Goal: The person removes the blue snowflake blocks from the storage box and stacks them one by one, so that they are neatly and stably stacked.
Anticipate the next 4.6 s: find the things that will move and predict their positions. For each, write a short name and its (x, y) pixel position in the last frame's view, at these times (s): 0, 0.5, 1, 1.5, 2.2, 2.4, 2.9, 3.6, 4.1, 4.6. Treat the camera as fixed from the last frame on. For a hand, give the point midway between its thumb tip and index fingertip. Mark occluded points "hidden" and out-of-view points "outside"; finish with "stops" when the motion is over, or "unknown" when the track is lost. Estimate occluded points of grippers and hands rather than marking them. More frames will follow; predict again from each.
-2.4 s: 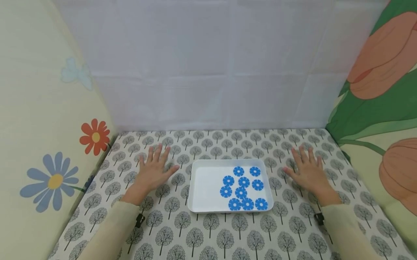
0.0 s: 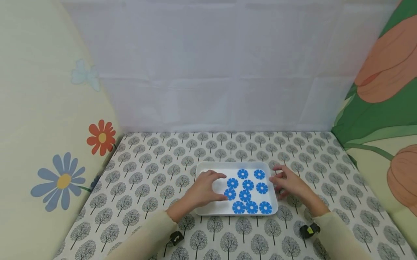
blue snowflake block: (230, 194) (230, 194) (230, 194) (230, 194) (224, 187) (218, 184) (193, 172) (178, 172) stops
left hand: (214, 187) (217, 192) (218, 195) (218, 195) (212, 187) (206, 183) (182, 171) (166, 172) (166, 174) (168, 170)

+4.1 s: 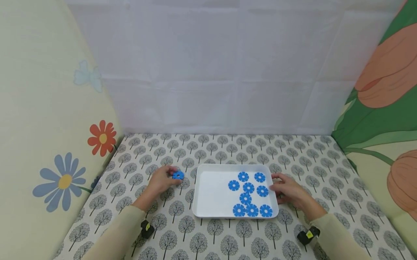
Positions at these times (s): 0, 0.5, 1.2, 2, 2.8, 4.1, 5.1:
left hand: (166, 175) (168, 171) (195, 169) (217, 178) (222, 184) stops

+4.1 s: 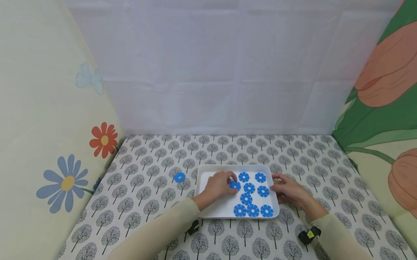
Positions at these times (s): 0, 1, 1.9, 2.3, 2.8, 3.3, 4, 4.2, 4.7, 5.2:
blue snowflake block: (235, 186) (234, 185) (207, 174) (194, 171) (182, 170) (179, 173) (179, 176) (179, 176) (180, 176) hidden
left hand: (223, 186) (222, 185) (196, 174) (183, 169) (172, 168) (168, 172) (169, 175) (169, 175) (169, 175) (181, 167)

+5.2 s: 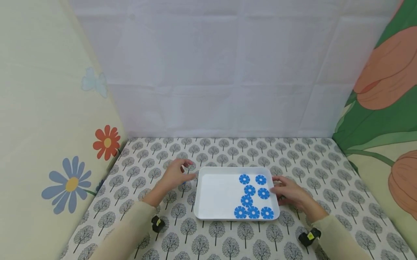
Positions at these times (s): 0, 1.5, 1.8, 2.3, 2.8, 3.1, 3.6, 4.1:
left hand: (182, 169) (227, 190) (230, 194) (232, 199) (234, 201) stops

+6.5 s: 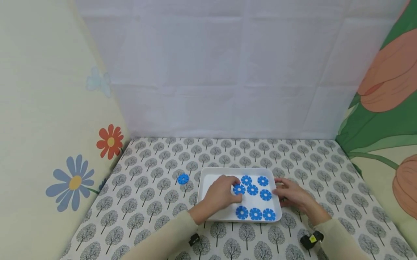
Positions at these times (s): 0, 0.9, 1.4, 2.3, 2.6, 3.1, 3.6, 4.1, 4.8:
blue snowflake block: (239, 190) (213, 177) (195, 174) (186, 175) (184, 177) stops
left hand: (227, 190) (202, 177) (185, 173) (175, 175) (173, 176) (172, 177) (172, 177) (172, 171) (204, 179)

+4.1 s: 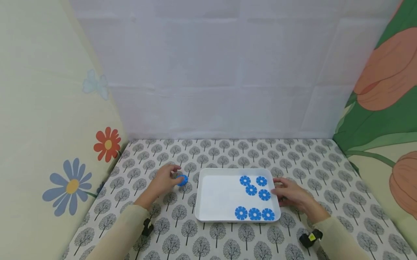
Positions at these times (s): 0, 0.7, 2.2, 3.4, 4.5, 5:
blue snowflake block: (241, 213) (241, 213) (241, 213) (241, 213) (238, 206) (230, 201)
left hand: (171, 172) (203, 180) (225, 204) (229, 212) (224, 206) (217, 202)

